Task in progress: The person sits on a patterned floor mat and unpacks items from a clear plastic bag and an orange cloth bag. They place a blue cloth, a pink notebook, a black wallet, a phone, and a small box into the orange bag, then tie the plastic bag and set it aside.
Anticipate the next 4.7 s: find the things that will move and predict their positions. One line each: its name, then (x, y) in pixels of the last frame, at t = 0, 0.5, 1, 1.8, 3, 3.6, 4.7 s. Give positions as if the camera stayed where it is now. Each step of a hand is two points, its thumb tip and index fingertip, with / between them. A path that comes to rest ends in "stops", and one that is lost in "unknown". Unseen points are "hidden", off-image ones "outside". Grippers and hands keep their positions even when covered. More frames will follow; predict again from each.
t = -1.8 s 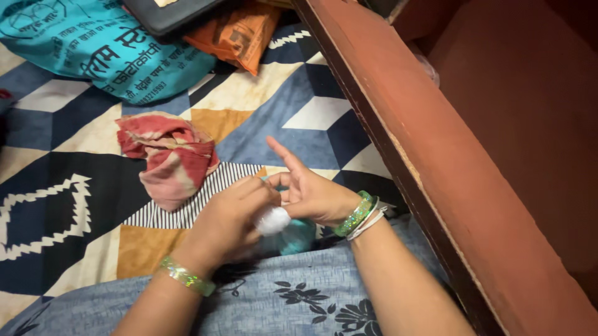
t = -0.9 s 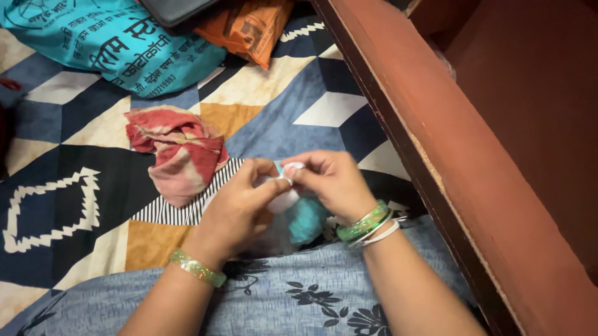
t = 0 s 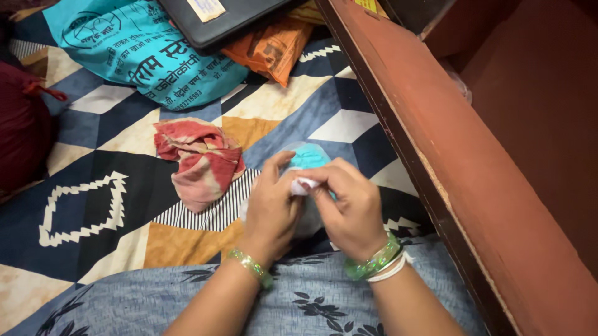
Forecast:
clear plastic bag with blue cloth: (301, 182) (301, 187) (295, 186) (289, 115) (480, 73) (463, 79) (477, 62)
left hand: (302, 189)/(303, 173) (295, 182)/(292, 178) (292, 200)/(264, 159) (256, 150)/(233, 100) (435, 121)/(425, 86) (405, 120)/(403, 106) (410, 108)/(402, 100)
right hand: (312, 184)/(303, 175) (306, 182)/(307, 179) (340, 166)/(332, 163) (374, 145)/(369, 122) (499, 73)/(521, 81) (477, 86)/(481, 82) (393, 47)/(416, 19)

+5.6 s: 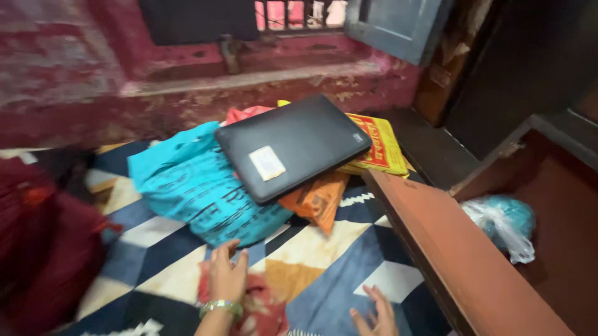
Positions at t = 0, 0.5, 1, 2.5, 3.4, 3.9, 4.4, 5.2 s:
orange cloth bag: (316, 198) (321, 189) (312, 266) (258, 316) (289, 286) (387, 227) (426, 181) (293, 258)
left hand: (246, 250)/(237, 242) (311, 188)/(289, 200) (324, 315)/(305, 297) (181, 320)/(146, 326) (250, 326)/(245, 322) (225, 313)/(233, 314) (238, 313)/(220, 306) (262, 328)/(293, 314)
right hand: (354, 311)/(367, 287) (343, 307)/(354, 288) (356, 286)/(368, 270) (353, 296)/(349, 310) (327, 231)/(317, 238) (448, 34)/(424, 50) (577, 130)/(555, 129) (256, 154)/(245, 147)

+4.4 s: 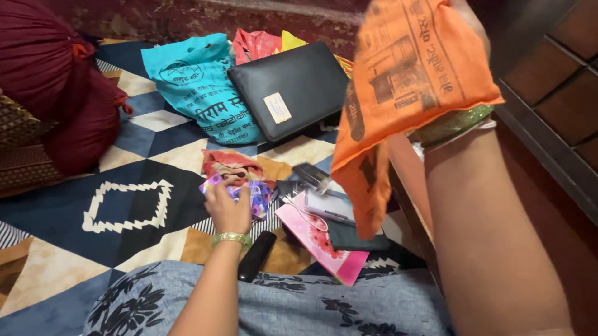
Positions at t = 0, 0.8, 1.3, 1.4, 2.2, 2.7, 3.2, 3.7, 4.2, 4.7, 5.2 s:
orange cloth bag: (406, 89) (326, 105) (318, 145) (303, 148) (319, 156) (324, 160) (327, 166) (322, 192) (328, 185) (374, 175) (331, 187)
pink floral notebook: (320, 243) (320, 243) (320, 243) (320, 243) (320, 243) (324, 229) (242, 199) (257, 206) (250, 133) (307, 181) (243, 128)
purple floral packet: (241, 193) (273, 196) stops
white cable: (308, 215) (308, 215) (308, 215) (308, 215) (308, 215) (308, 215) (219, 188) (260, 211) (300, 238) stops
left hand: (246, 188)/(231, 184) (269, 192)/(284, 200) (238, 170)/(239, 164) (216, 165)/(210, 158) (270, 190)/(261, 179) (290, 211)/(277, 203) (194, 197)/(180, 194) (231, 206)/(229, 188) (187, 172)/(178, 148) (260, 195)/(257, 175) (209, 181)/(194, 152)
right hand: (492, 55)/(483, 56) (317, 34)/(306, 32) (356, 91)/(346, 88) (373, 102)/(366, 99) (334, 194)/(335, 182) (354, 188)/(365, 185) (355, 191)/(363, 186) (352, 200)/(344, 195) (370, 188)/(377, 171) (366, 162)/(331, 166) (362, 167)/(370, 146)

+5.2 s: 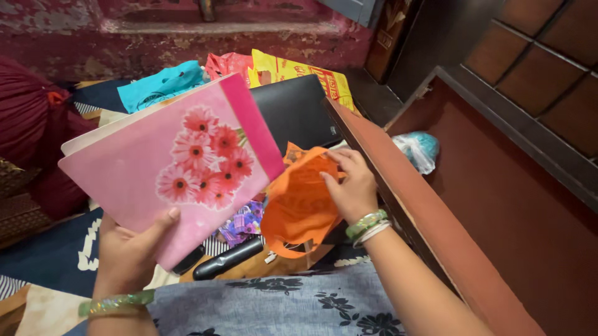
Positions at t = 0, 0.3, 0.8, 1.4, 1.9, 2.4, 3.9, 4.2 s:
orange cloth bag: (299, 198) (299, 206) (291, 170) (304, 181) (296, 184) (296, 176) (316, 162) (312, 175)
pink floral notebook: (178, 163) (239, 175) (229, 189) (223, 191) hidden hidden (302, 188) (302, 188)
dark green phone case: (322, 237) (322, 237) (322, 237) (322, 237) (322, 237) (322, 237) (300, 236) (278, 242)
purple phone case in clear wrapper: (294, 211) (294, 211) (294, 211) (294, 211) (294, 211) (294, 211) (294, 211) (270, 215)
left hand: (174, 213)/(157, 187) (207, 214)/(197, 186) (208, 216)/(187, 182) (220, 208)/(208, 190) (285, 200)/(281, 189) (305, 168)/(311, 160) (284, 261)/(278, 229) (263, 268)/(248, 240)
right hand: (325, 174)/(329, 153) (317, 165)/(311, 134) (308, 164)/(301, 125) (312, 221)/(290, 188) (296, 245)/(264, 214) (345, 188)/(335, 152) (353, 127)/(351, 97) (347, 145)/(345, 112)

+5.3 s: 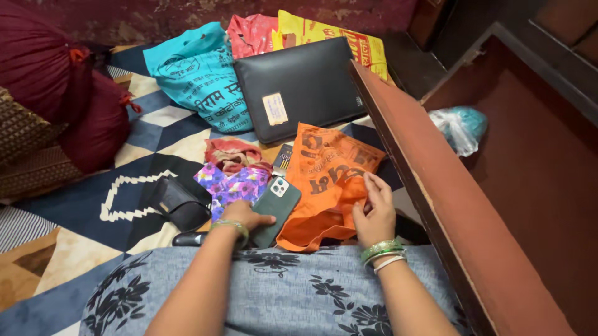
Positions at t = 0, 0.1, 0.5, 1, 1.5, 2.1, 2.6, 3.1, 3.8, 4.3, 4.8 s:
orange cloth bag: (327, 185) (326, 185) (343, 174) stops
dark green phone case: (274, 210) (266, 201) (338, 177) (371, 219) (349, 212) (360, 201) (351, 212) (324, 174) (350, 166) (364, 209) (264, 243)
purple phone case in clear wrapper: hidden hidden (310, 171) (349, 201) (333, 194) (312, 199) (315, 197) (324, 205) (316, 214) (325, 231) (295, 222)
left hand: (272, 219)/(249, 210) (261, 212)/(242, 199) (280, 224)/(273, 202) (330, 251)/(328, 223) (304, 219)/(307, 211) (306, 221)/(308, 211) (310, 232)/(317, 215) (291, 205)/(284, 198) (288, 198)/(277, 183) (282, 220)/(270, 197) (229, 232)/(242, 220)
right hand: (359, 205)/(366, 173) (357, 205)/(363, 173) (319, 217)/(334, 176) (374, 186)/(332, 188) (359, 187)/(326, 192) (374, 187)/(347, 183) (358, 193)/(326, 192) (347, 198)/(326, 194) (322, 218)/(321, 200) (333, 205)/(337, 196) (305, 200)/(306, 197)

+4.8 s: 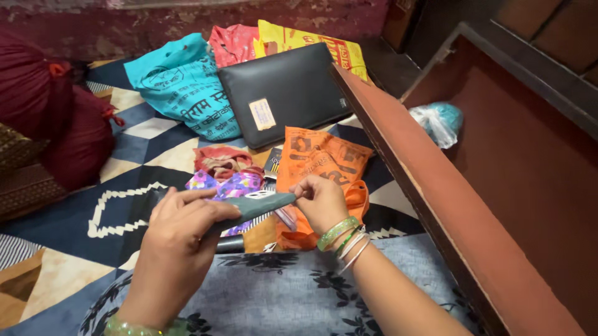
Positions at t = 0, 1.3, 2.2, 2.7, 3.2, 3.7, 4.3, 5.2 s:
dark green phone case: (250, 207) (248, 222) (267, 192) (271, 199) (289, 194) (296, 200) (307, 200) (306, 194)
purple phone case in clear wrapper: (286, 217) hidden (287, 195) (289, 194) (302, 207) (302, 207) hidden hidden
left hand: (221, 223)/(233, 210) (234, 241)/(250, 235) (302, 206)/(271, 170) (299, 206)/(271, 179) (313, 204)/(285, 174) (312, 214)/(302, 184) (318, 219)/(313, 199) (301, 212)/(305, 186)
right hand: (294, 195)/(294, 192) (279, 227)/(257, 206) (302, 206)/(296, 197) (303, 202)/(296, 182) (313, 198)/(307, 179) (315, 194)/(310, 175) (320, 196)/(315, 174) (308, 202)/(318, 172)

